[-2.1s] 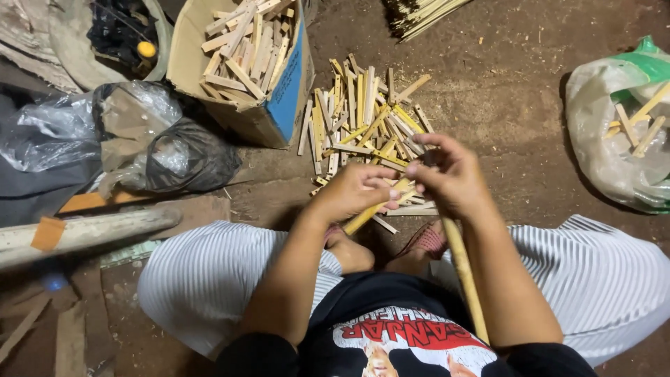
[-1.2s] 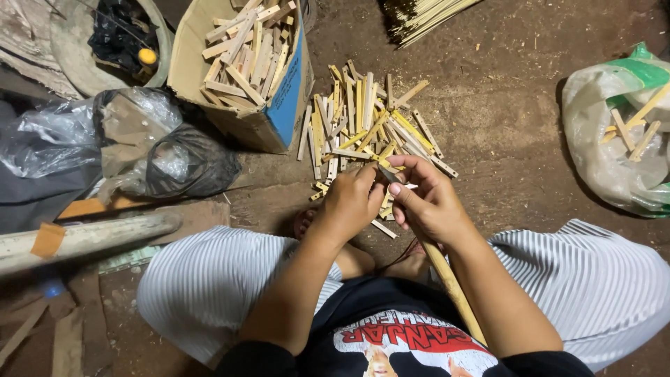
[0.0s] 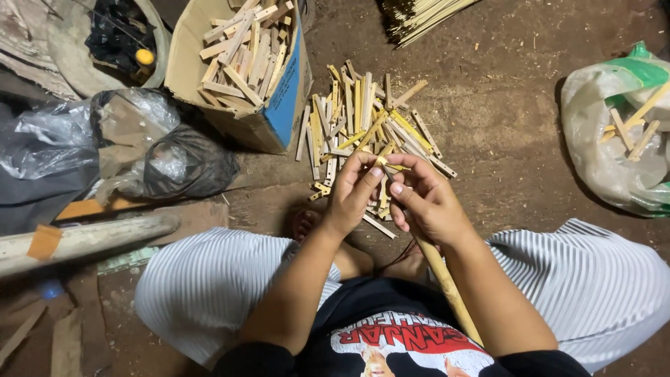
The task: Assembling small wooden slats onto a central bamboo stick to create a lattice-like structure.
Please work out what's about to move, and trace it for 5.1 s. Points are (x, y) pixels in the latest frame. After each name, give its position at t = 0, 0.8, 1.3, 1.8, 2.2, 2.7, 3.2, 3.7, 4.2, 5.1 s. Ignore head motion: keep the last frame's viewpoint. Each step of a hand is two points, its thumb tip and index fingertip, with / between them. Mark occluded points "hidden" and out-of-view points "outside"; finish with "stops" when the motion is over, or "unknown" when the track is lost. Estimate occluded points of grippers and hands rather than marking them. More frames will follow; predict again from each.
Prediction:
knife with long bamboo handle: (434, 259) (438, 258) (442, 261) (435, 261) (438, 260) (442, 258) (435, 257) (440, 258) (440, 258) (551, 260)
pale yellow wooden slat: (378, 168) (377, 168) (375, 164) (377, 168) (377, 169) (377, 170) (377, 166) (379, 167) (381, 169) (409, 163)
left hand: (378, 171)/(382, 167) (379, 171)/(379, 171) (371, 162)/(376, 161) (376, 169)/(379, 170) (379, 169)/(380, 172) (375, 170)/(380, 175) (377, 165)/(386, 175) (377, 170)/(387, 177) (382, 174)/(385, 172) (418, 170)/(418, 159)
right hand: (392, 188)/(387, 159) (396, 186)/(386, 161) (402, 183)/(394, 153) (392, 190)/(385, 161) (397, 189)/(387, 162) (400, 181)/(390, 158) (394, 187)/(388, 158) (397, 185)/(387, 162) (401, 187)/(392, 159) (563, 156)/(561, 139)

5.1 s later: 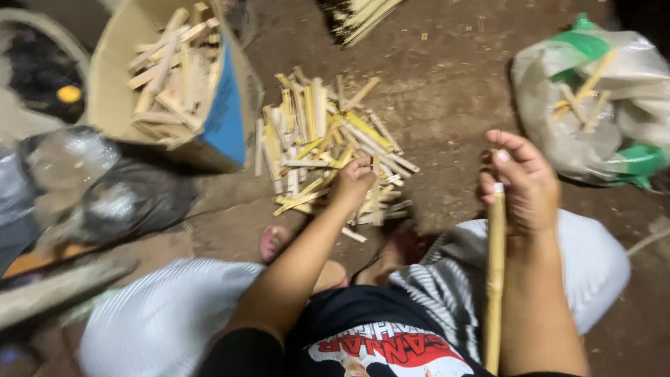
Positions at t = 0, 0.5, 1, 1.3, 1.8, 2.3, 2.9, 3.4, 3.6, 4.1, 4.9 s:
knife with long bamboo handle: (496, 262) (563, 230) (516, 226) (496, 235) (462, 241) (414, 259) (388, 278) (384, 278) (385, 276) (393, 272) (384, 278)
pale yellow wooden slat: (371, 165) (574, 105) stops
yellow wooden slat: hidden hidden hidden hidden (332, 130) (324, 180) (322, 196) (315, 193) (314, 193) (318, 192) (321, 193)
left hand: (375, 175)/(374, 163) (567, 90)/(551, 80) (390, 166)/(390, 164) (386, 162)/(382, 160) (331, 143)/(330, 132) (317, 165)/(312, 153) (324, 208)/(319, 186) (319, 201)/(317, 192) (320, 202)/(317, 192) (324, 197)/(315, 187) (318, 196)/(321, 191)
right hand: (495, 156)/(493, 137) (610, 132)/(610, 115) (508, 134)/(501, 120) (489, 140)/(483, 126) (445, 152)/(440, 136) (372, 183)/(367, 159) (335, 212)/(331, 188) (328, 209)/(323, 184) (330, 207)/(322, 184) (343, 202)/(329, 178) (334, 211)/(324, 185)

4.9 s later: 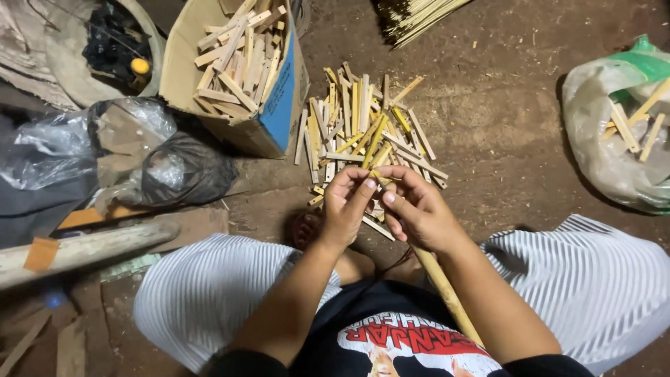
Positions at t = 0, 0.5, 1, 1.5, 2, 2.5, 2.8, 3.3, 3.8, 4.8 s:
knife with long bamboo handle: (431, 266) (437, 267) (442, 271) (442, 269) (448, 268) (444, 268) (444, 266) (447, 271) (446, 268) (444, 261)
yellow wooden slat: (373, 178) (375, 179) (383, 180) (387, 180) (386, 182) (384, 184) (383, 180) (385, 184) (386, 186) (381, 234)
left hand: (371, 180)/(372, 176) (377, 181)/(375, 181) (379, 183)/(378, 178) (381, 182)/(386, 179) (380, 182)/(388, 186) (378, 185)/(385, 188) (377, 179)/(392, 187) (382, 185)/(389, 193) (378, 187)/(387, 196) (394, 211)/(402, 197)
right hand: (387, 195)/(379, 170) (393, 197)/(381, 175) (402, 200)/(395, 167) (401, 199)/(394, 170) (408, 196)/(395, 178) (401, 195)/(392, 174) (406, 195)/(399, 168) (403, 200)/(394, 179) (406, 196)/(396, 175) (395, 192)/(401, 163)

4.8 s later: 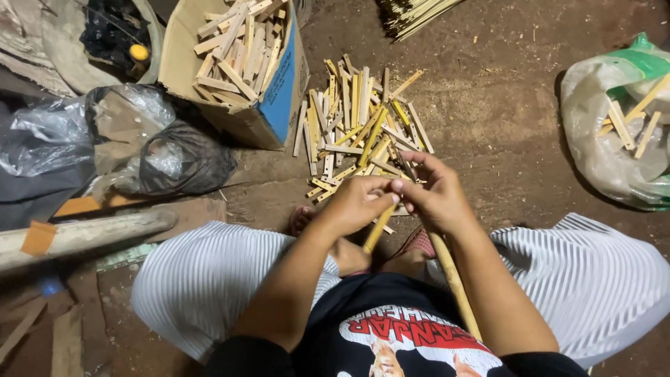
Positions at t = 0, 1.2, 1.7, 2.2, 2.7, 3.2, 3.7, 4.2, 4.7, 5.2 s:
knife with long bamboo handle: (442, 251) (443, 257) (446, 256) (436, 262) (445, 255) (437, 263) (435, 263) (443, 260) stops
yellow wooden slat: (380, 224) (387, 172) (384, 168) (385, 173) (382, 172) (383, 173) (385, 173) (381, 171) (390, 171) (392, 171)
left hand: (393, 202)/(401, 188) (388, 182)/(389, 167) (383, 170)/(391, 161) (382, 176)/(382, 173) (376, 173)/(380, 166) (376, 178)/(378, 175) (381, 181)/(376, 177) (370, 167)/(381, 163) (382, 176)/(387, 175) (386, 173)/(389, 174)
right hand: (395, 183)/(401, 155) (405, 183)/(399, 164) (412, 185)/(404, 157) (396, 192)/(390, 167) (412, 182)/(406, 154) (395, 195)/(389, 167) (394, 196)/(387, 169) (405, 186)/(398, 159) (399, 191)/(392, 164) (400, 192)/(394, 165)

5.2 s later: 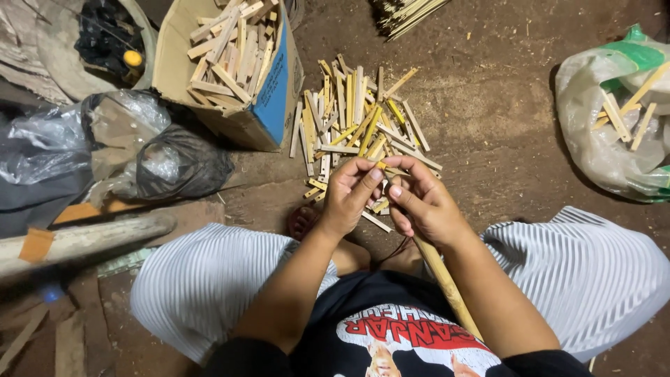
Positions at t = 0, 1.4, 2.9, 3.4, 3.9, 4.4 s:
knife with long bamboo handle: (432, 258) (430, 260) (470, 202) (515, 169) (439, 215) (419, 228)
yellow wooden slat: (380, 169) (370, 179) (458, 92) (623, 102) (603, 117) (603, 117)
bright yellow wooden slat: (370, 132) (370, 132) (369, 124) (379, 102) (362, 120) (359, 136)
left hand: (377, 171)/(380, 171) (366, 177)/(377, 178) (372, 139)/(365, 129) (382, 111)/(380, 97) (364, 127)/(358, 114) (359, 146)/(359, 131)
right hand: (391, 189)/(385, 163) (388, 191)/(380, 166) (472, 117)/(469, 117) (587, 87)/(609, 89) (388, 131)/(386, 105) (367, 152)/(363, 128)

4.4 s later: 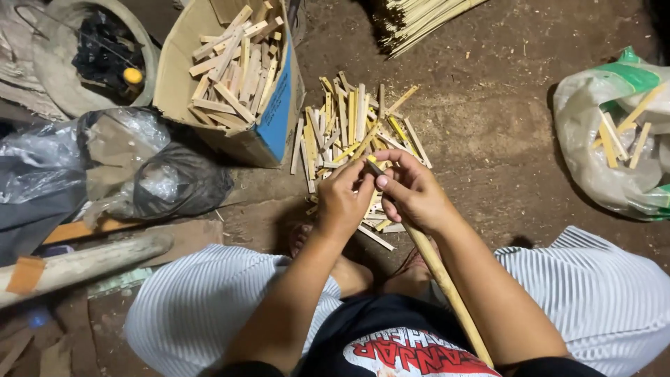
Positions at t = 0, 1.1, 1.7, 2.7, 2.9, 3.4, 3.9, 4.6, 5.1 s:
knife with long bamboo handle: (432, 260) (430, 273) (444, 265) (433, 273) (436, 274) (435, 277) (438, 275) (438, 265) (448, 250)
bright yellow wooden slat: (370, 163) (372, 175) (377, 187) (371, 179) (371, 179) (374, 179) (372, 178) (346, 184) (378, 201)
left hand: (370, 173)/(369, 159) (370, 176)/(372, 173) (379, 190)/(380, 186) (368, 181)/(367, 181) (367, 182)/(366, 183) (361, 173)/(375, 171) (368, 182)/(382, 185) (302, 164)/(325, 179) (384, 192)/(380, 150)
right hand: (378, 181)/(374, 156) (384, 196)/(377, 169) (408, 178)/(398, 159) (388, 199)/(376, 174) (390, 198)/(378, 174) (389, 200)/(382, 168) (390, 195)/(380, 170) (391, 188)/(389, 162) (411, 164)/(408, 144)

